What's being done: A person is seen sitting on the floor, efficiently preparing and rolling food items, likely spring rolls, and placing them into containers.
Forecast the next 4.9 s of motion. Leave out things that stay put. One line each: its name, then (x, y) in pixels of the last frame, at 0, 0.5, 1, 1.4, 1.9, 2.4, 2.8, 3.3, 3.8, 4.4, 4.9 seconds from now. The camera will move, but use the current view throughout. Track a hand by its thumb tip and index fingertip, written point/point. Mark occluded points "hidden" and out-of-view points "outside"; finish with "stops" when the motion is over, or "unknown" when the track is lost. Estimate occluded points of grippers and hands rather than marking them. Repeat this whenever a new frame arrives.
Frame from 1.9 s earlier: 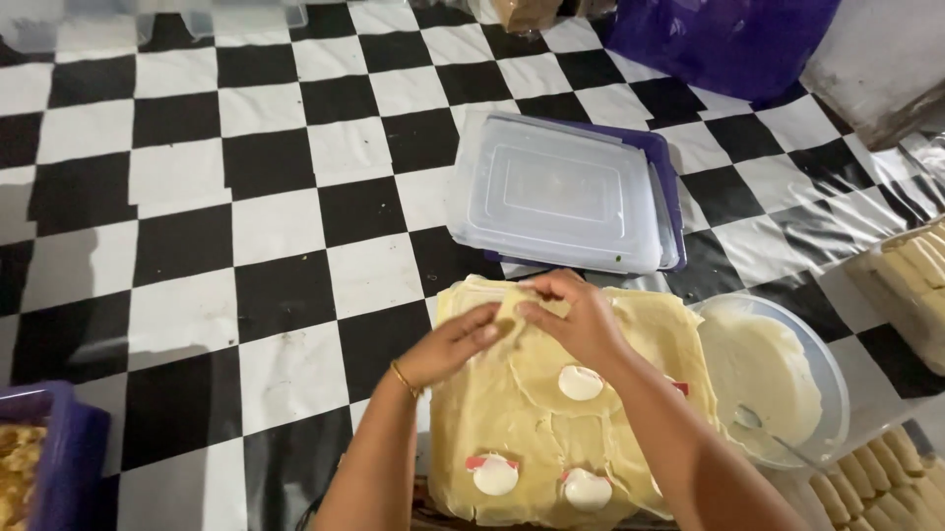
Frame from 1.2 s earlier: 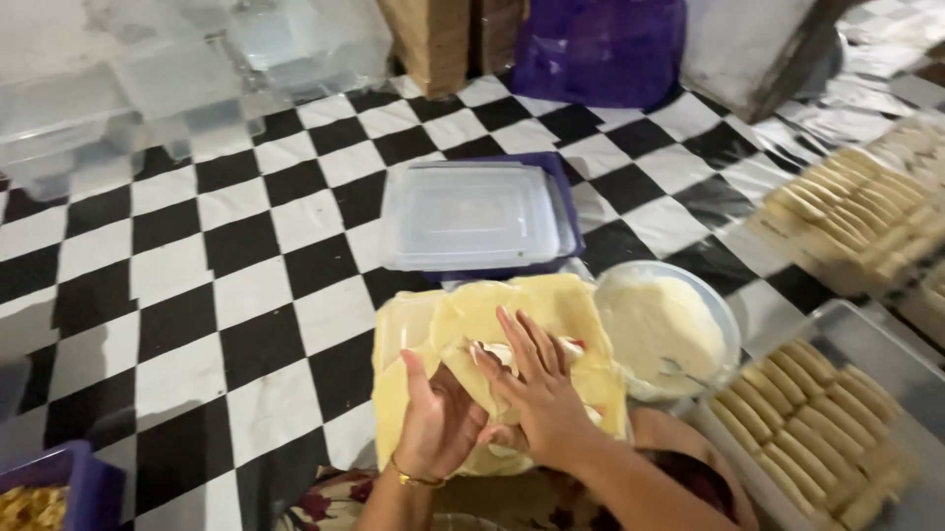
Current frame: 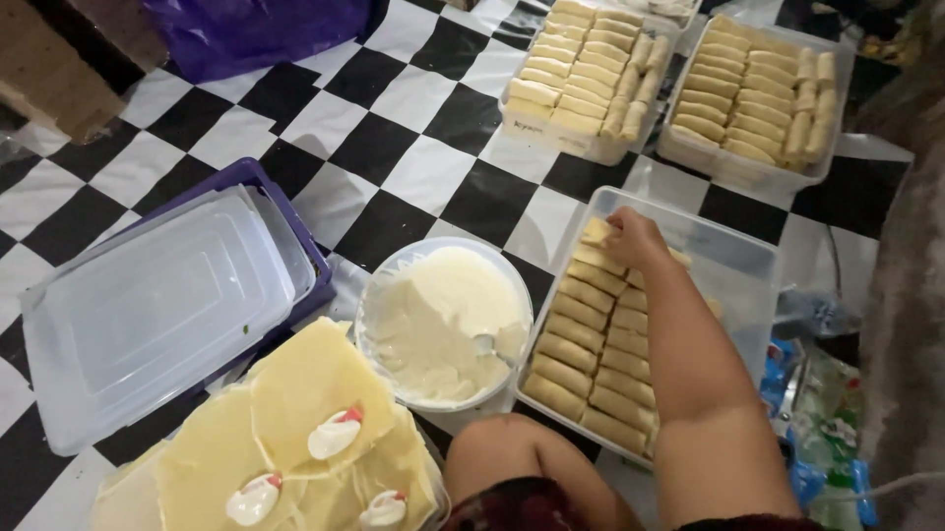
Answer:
pale yellow spring roll: (600, 233) (600, 259) stops
spring roll wrapper with filling: (322, 401) (322, 401) (307, 420) (311, 411) (305, 410) (302, 410) (332, 404) (322, 405) (321, 406) (344, 395) (335, 399)
right hand: (606, 243)/(610, 221) (621, 237)/(627, 226) (385, 426)/(375, 403) (364, 401)/(368, 391) (325, 437)/(308, 438) (344, 433)/(308, 434) (397, 389)/(395, 381) (342, 410)/(337, 409) (346, 419)/(334, 411) (375, 353)/(338, 322) (358, 368)/(333, 353)

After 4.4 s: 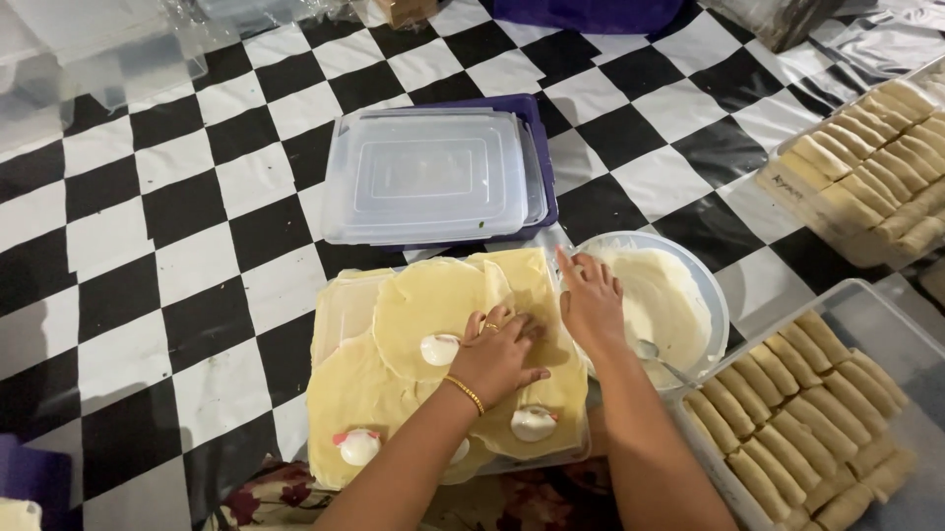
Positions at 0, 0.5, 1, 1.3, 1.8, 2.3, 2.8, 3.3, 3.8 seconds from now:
spring roll wrapper with filling: (537, 316) (531, 314) (521, 316) (521, 307) (517, 293) (517, 276) (519, 294) (519, 268) (530, 241)
left hand: (544, 375)/(536, 333) (520, 346)/(512, 311) (503, 336)/(505, 322) (506, 313)/(503, 307) (499, 300)/(495, 288) (502, 293)/(501, 273) (505, 303)/(500, 287) (498, 277)/(503, 260) (514, 238)/(524, 229)
right hand: (571, 298)/(556, 258) (556, 301)/(542, 279) (531, 342)/(529, 317) (533, 324)/(532, 307) (544, 299)/(539, 289) (538, 290)/(532, 273) (540, 310)/(535, 291) (546, 279)/(534, 266) (553, 242)/(559, 224)

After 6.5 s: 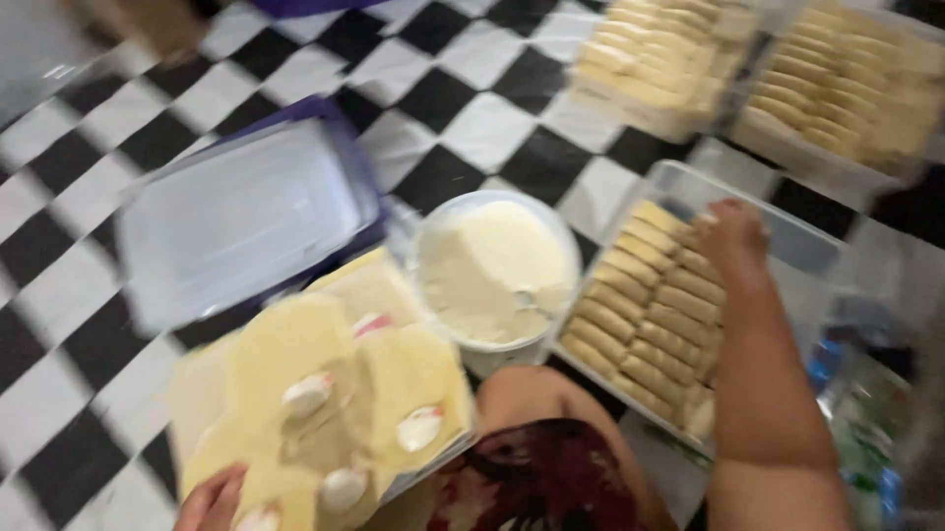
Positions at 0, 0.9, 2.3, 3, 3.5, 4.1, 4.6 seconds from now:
spring roll wrapper with filling: (706, 236) (647, 286) hidden hidden hidden hidden hidden
spring roll wrapper with filling: (292, 357) (298, 371) (270, 381) (311, 369) (312, 362) (296, 377) (304, 365)
left hand: (246, 485)/(248, 469) (324, 400)/(320, 401) (277, 401)/(279, 393) (310, 390)/(312, 383) (355, 394)/(335, 361) (320, 390)/(311, 365) (323, 369)/(317, 355)
right hand: (697, 227)/(707, 207) (369, 376)/(379, 373) (321, 378)/(303, 381) (385, 344)/(388, 341) (354, 349)/(359, 343) (338, 369)/(322, 364) (338, 373)/(322, 354)

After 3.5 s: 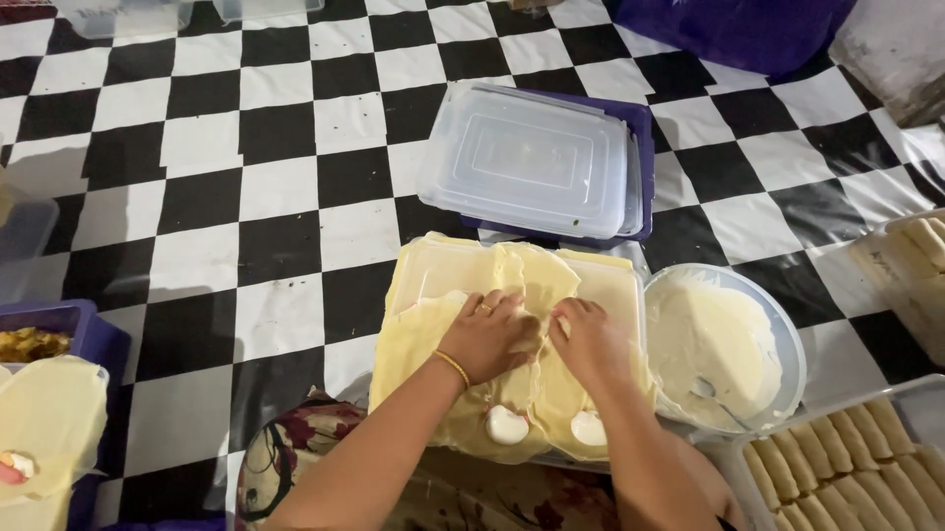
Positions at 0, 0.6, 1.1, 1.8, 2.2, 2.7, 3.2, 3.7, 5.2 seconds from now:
spring roll wrapper with filling: (534, 313) (515, 315) (525, 311) (530, 283) (532, 269) (546, 258) (546, 285) (566, 350) outside
left hand: (529, 359)/(526, 320) (499, 334)/(501, 309) (507, 319)/(506, 304) (509, 285)/(509, 274) (516, 278)/(513, 274) (530, 256)/(537, 251) (535, 262)/(544, 277) (512, 314)/(591, 322) (474, 415)/(498, 416)
right hand: (552, 323)/(557, 321) (534, 330)/(524, 317) (533, 333)/(527, 309) (553, 294)/(552, 283) (550, 298)/(546, 277) (565, 266)/(556, 257) (550, 279)/(556, 261) (537, 428)/(562, 334) outside

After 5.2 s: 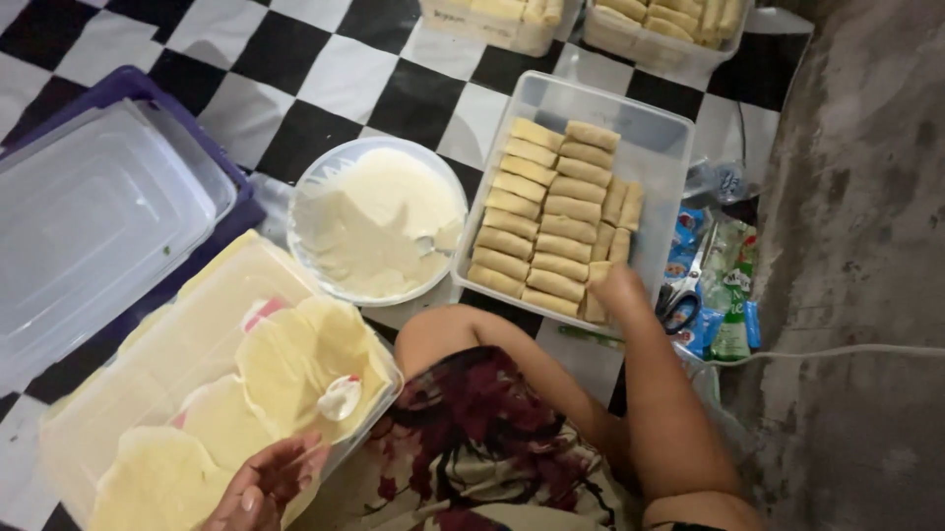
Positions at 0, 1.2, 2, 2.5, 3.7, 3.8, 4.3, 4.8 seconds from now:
spring roll wrapper with filling: (310, 369) (313, 377) (289, 400) (319, 376) (313, 389) (311, 389) (320, 369) (316, 386)
left hand: (248, 491)/(298, 444) (318, 396)/(306, 401) (305, 420)/(303, 423) (321, 408)/(318, 401) (348, 401)/(328, 377) (343, 398)/(326, 377) (376, 410)/(341, 365) (347, 391)/(330, 380)
right hand: (595, 289)/(612, 285) (364, 342)/(363, 336) (349, 394)/(321, 403) (390, 328)/(378, 324) (350, 383)/(342, 365) (351, 393)/(341, 369) (330, 316)/(340, 306) (357, 385)/(346, 363)

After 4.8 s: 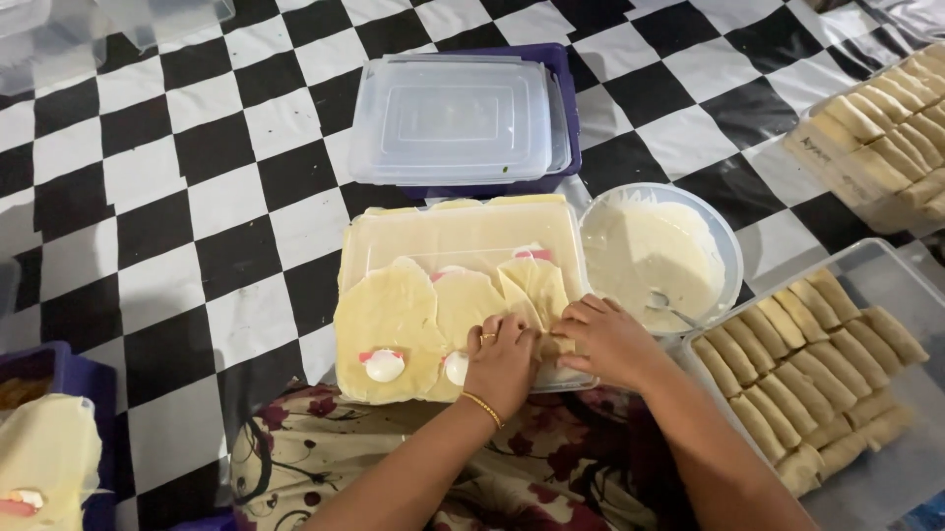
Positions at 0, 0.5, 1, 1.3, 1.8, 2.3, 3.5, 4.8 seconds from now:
spring roll wrapper with filling: (542, 333) (542, 313) (535, 286) (535, 272) (531, 265) (541, 253) (575, 318) (792, 464)
left hand: (540, 355)/(532, 337) (533, 317)/(522, 309) (520, 299)/(518, 284) (523, 296)/(524, 287) (514, 268)/(518, 255) (518, 272)/(529, 240) (499, 332)/(552, 292) (337, 351)/(351, 332)
right hand: (560, 357)/(562, 335) (561, 316)/(563, 312) (560, 291)/(559, 286) (556, 291)/(550, 285) (556, 261)/(555, 259) (558, 264)/(553, 245) (588, 334)/(586, 293) (805, 469)/(818, 477)

